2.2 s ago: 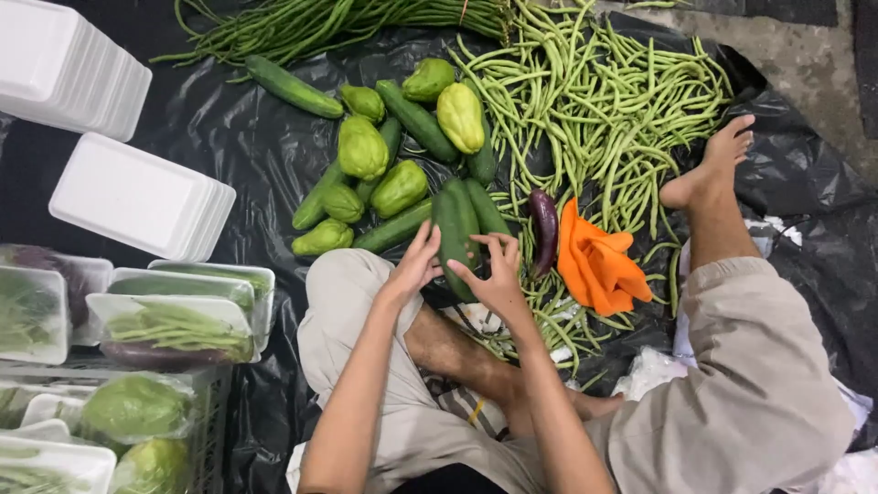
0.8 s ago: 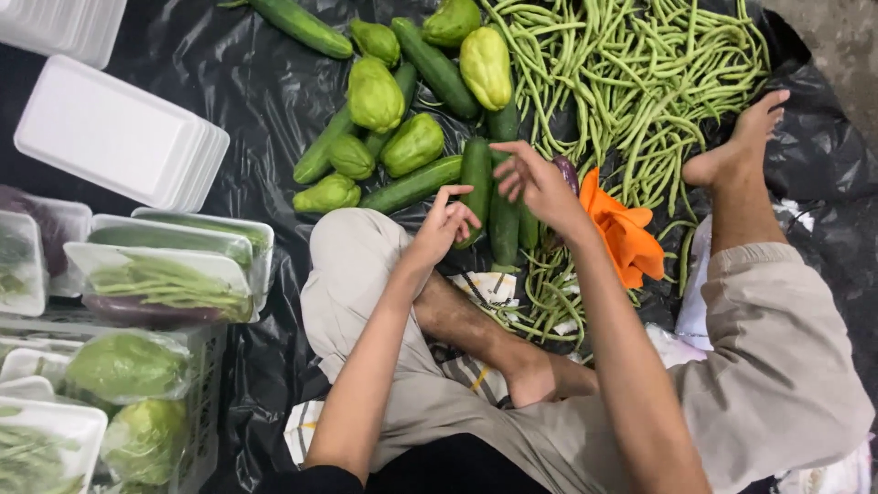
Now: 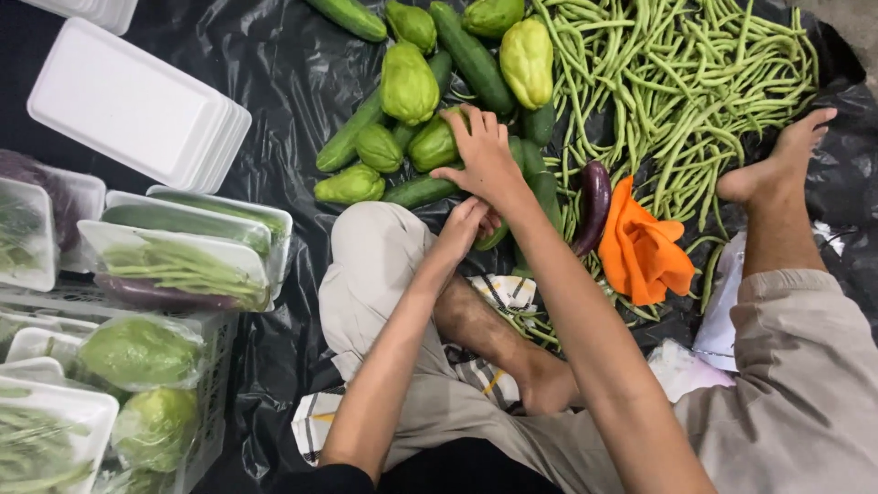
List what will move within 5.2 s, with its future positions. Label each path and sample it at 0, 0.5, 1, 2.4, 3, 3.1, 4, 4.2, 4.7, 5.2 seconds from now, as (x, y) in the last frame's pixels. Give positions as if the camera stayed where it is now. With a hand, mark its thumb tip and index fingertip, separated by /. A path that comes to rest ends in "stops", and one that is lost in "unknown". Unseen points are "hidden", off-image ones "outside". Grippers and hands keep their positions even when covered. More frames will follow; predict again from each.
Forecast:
green chayote: (435, 141) (438, 145) (474, 146) (635, 256) (607, 251) (608, 254) (665, 261) stops
orange cloth: (642, 247) (642, 247) (642, 247) (642, 247) (642, 247) (642, 247) (642, 247) (642, 247) (659, 250) (696, 259)
dark green cucumber: (499, 213) (499, 213) (499, 213) (544, 217) (570, 204) stops
left hand: (487, 197)/(501, 205) (490, 197)/(503, 212) (469, 188)/(483, 191) (529, 234)/(495, 208) (502, 221)/(505, 220) (516, 227)/(510, 223) (496, 219)/(497, 211) (494, 218)/(498, 213) (494, 221)/(503, 218) (491, 221)/(502, 220)
right hand: (432, 173)/(445, 107) (441, 176)/(454, 112) (458, 174)/(487, 116) (586, 240)/(611, 223) (526, 236)/(557, 212) (547, 241)/(566, 223) (603, 316)/(610, 303) (599, 313)/(603, 305) (605, 304)/(614, 281) (628, 290)/(647, 270)

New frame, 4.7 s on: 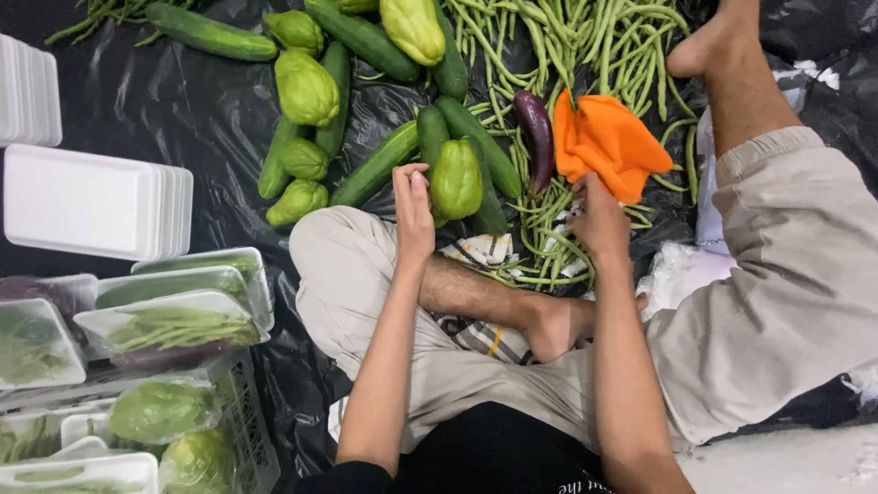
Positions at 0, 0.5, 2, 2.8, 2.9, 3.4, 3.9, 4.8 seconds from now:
clear plastic elastic cover: hidden (589, 190) (478, 179) (481, 180) (476, 177) (484, 186) (481, 215) (462, 201)
left hand: (410, 177)/(426, 171) (410, 178)/(427, 173) (478, 186)/(469, 181) (472, 181)/(451, 178) (472, 180)/(449, 178) (491, 203)/(458, 174) (478, 213)/(472, 186) (467, 212)/(447, 186)
right hand: (576, 220)/(576, 194) (580, 198)/(590, 172) (484, 188)/(484, 181) (479, 195)/(483, 191) (486, 193)/(487, 190) (479, 201)/(486, 185) (489, 216)/(487, 222) (460, 225)/(464, 192)

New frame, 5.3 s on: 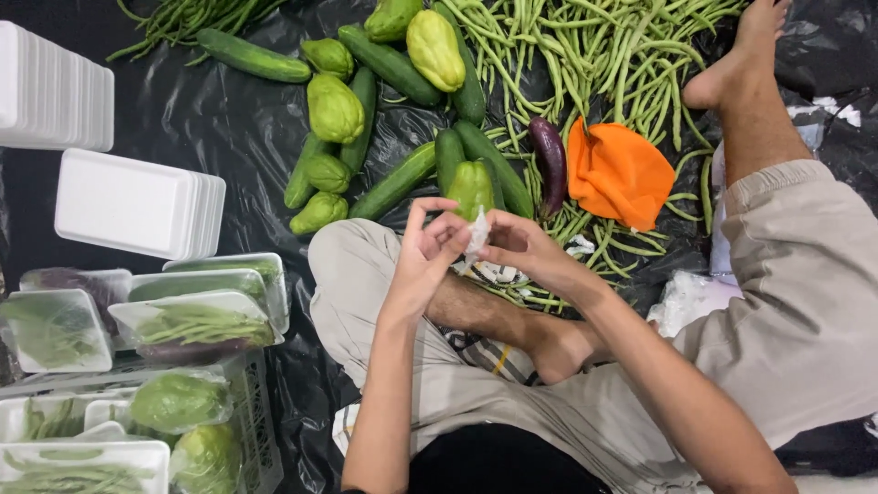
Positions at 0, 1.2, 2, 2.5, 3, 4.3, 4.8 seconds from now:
clear plastic elastic cover: (476, 236) (483, 247) (446, 268) (493, 292) (518, 237) (468, 255) (450, 271)
left hand: (471, 230)/(456, 202) (407, 215)/(409, 183) (354, 199)/(376, 213) (415, 225)/(463, 264) (415, 226)/(446, 251) (321, 197)/(359, 219) (339, 197)/(382, 210)
right hand: (469, 252)/(469, 242) (518, 297)/(499, 283) (496, 284)/(479, 287) (518, 304)/(477, 257) (615, 216)/(565, 184) (580, 274)/(538, 259) (529, 289)/(499, 287)

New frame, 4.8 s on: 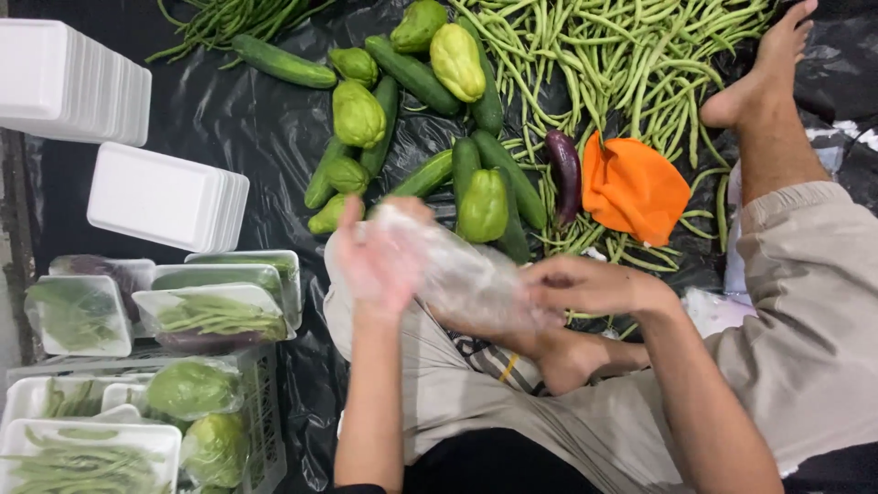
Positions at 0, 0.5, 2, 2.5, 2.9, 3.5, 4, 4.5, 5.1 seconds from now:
green chayote: (483, 204) (483, 204) (483, 204) (483, 204) (483, 204) (464, 198) (460, 195) (433, 174) (448, 207)
clear plastic elastic cover: (460, 272) (504, 298) (492, 254) (504, 247) (602, 286) (626, 279) stops
left hand: (355, 195)/(396, 210) (454, 235)/(484, 256) (368, 211)/(405, 240) (415, 205)/(440, 214) (447, 230)/(463, 237) (409, 237)/(413, 269) (405, 238)/(404, 223) (419, 244)/(413, 232) (401, 230)/(417, 219)
right hand: (538, 294)/(508, 291) (572, 285)/(533, 231) (611, 230)/(585, 220) (556, 210)/(550, 215) (573, 235)/(581, 232) (449, 236)/(455, 175) (443, 222)/(452, 173) (416, 192)/(434, 142) (469, 199)/(459, 182)

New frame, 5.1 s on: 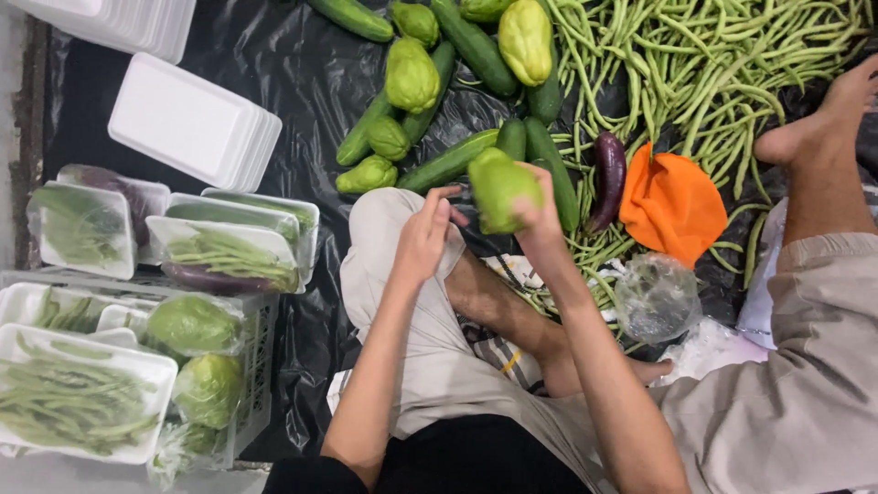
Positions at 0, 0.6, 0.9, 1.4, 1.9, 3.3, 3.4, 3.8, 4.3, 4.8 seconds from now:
green chayote: (502, 191) (471, 205) (469, 203) (461, 207) (459, 199) hidden hidden hidden (550, 237) (489, 242)
clear plastic elastic cover: (656, 296) (656, 296) (640, 303) (615, 279) (635, 270) stops
orange cloth: (671, 203) (671, 203) (671, 203) (671, 203) (679, 189) (510, 190) (511, 198) (509, 197) (506, 232) (470, 231)
left hand: (448, 205)/(461, 197) (438, 183)/(480, 185) (437, 183)/(478, 183) (430, 183)/(477, 183) (423, 181)/(469, 180) (452, 194)/(478, 190) (451, 197)/(476, 191) (454, 206)/(473, 194) (471, 195)/(489, 180) (478, 206)/(466, 177)
right hand: (527, 186)/(513, 168) (593, 265)/(601, 231) (624, 300)/(641, 265) (627, 236)/(624, 241) (642, 217)/(678, 194) (461, 247)/(456, 206) (444, 232)/(445, 194) (467, 214)/(501, 167) (563, 229)/(553, 199) (489, 218)/(514, 178)

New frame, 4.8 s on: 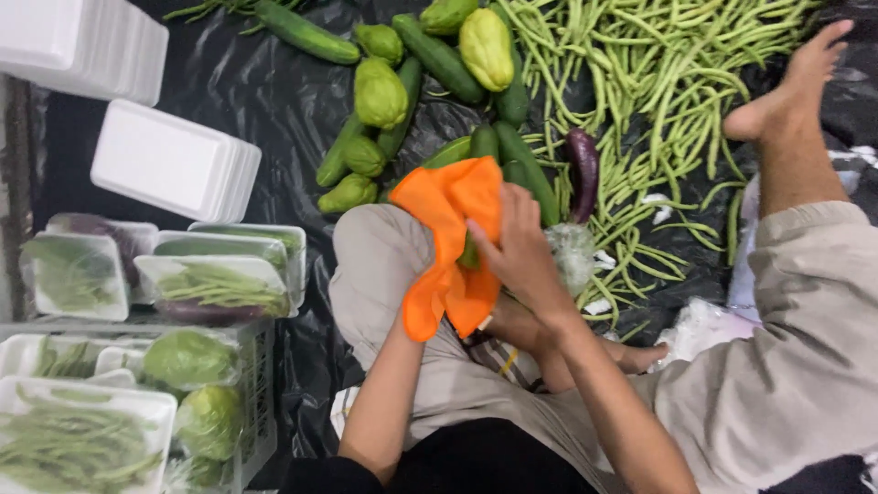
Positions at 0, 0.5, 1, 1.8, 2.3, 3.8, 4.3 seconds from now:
green chayote: (471, 250) (453, 227) (470, 234) (482, 218) (508, 224) (514, 215) (488, 233)
orange cloth: (450, 240) (424, 226) (443, 232) (449, 238) (447, 236) (475, 215) (476, 254)
left hand: (457, 215)/(443, 189) (411, 212)/(434, 204) (463, 194)/(469, 179) (439, 191)/(457, 182) (445, 213)/(459, 199) (441, 197)/(483, 186) (474, 220)/(465, 177)
right hand: (464, 225)/(485, 186) (453, 265)/(458, 224) (452, 265)/(482, 183) (463, 250)/(496, 192) (539, 216)/(539, 164) (504, 267)/(541, 164) (484, 262)/(494, 180)

